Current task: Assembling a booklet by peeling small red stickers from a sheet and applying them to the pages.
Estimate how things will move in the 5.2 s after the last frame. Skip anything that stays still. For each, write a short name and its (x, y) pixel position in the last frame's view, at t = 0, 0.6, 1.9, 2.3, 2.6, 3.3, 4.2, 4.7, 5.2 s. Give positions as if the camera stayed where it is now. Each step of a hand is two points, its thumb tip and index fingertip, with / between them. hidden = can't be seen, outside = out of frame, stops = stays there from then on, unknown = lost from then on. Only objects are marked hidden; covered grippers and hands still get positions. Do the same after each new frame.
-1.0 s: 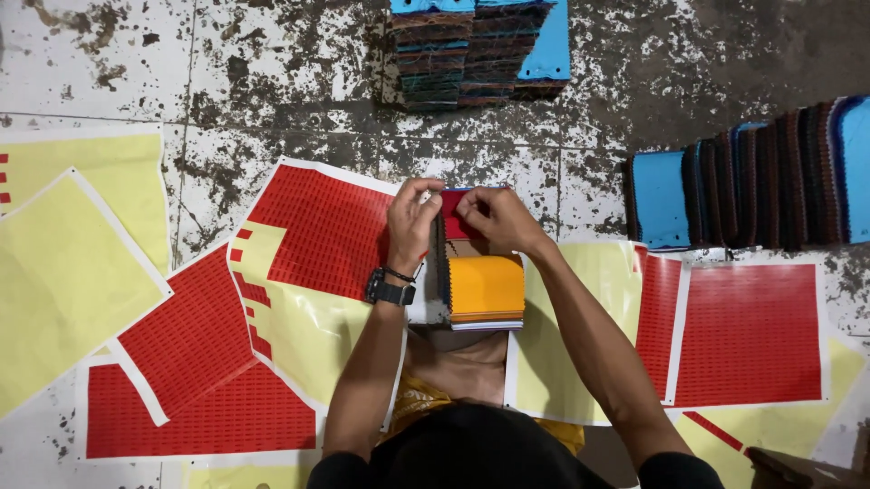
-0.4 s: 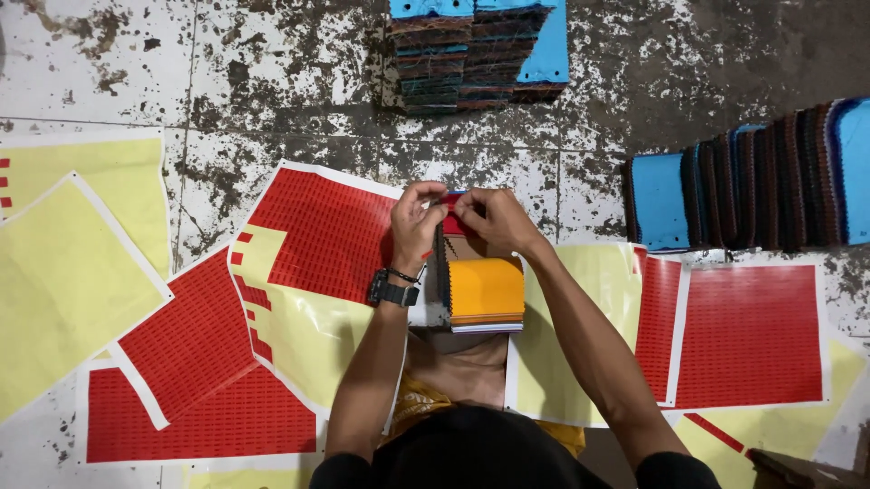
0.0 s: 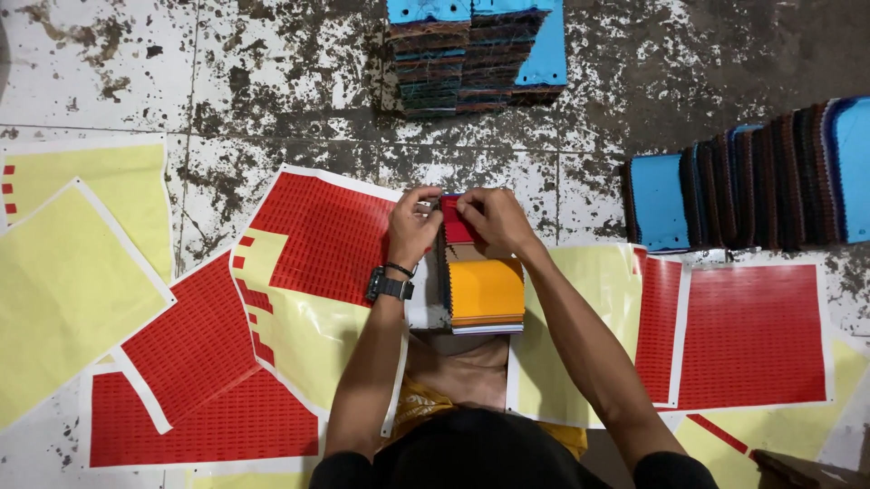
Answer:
left hand: (437, 217)/(441, 193) (448, 209)/(443, 196) (427, 211)/(431, 195) (451, 206)/(442, 198) (452, 205)/(444, 192) (453, 210)/(454, 198) (435, 211)/(451, 202) (450, 228)/(462, 221) (446, 228)/(464, 222)
right hand: (460, 212)/(457, 212) (467, 204)/(464, 195) (460, 211)/(458, 213) (461, 213)/(461, 209) (478, 199)/(479, 198) (490, 244)/(473, 217) (477, 219)/(480, 212) (485, 302)/(485, 302) (493, 322)/(485, 312)

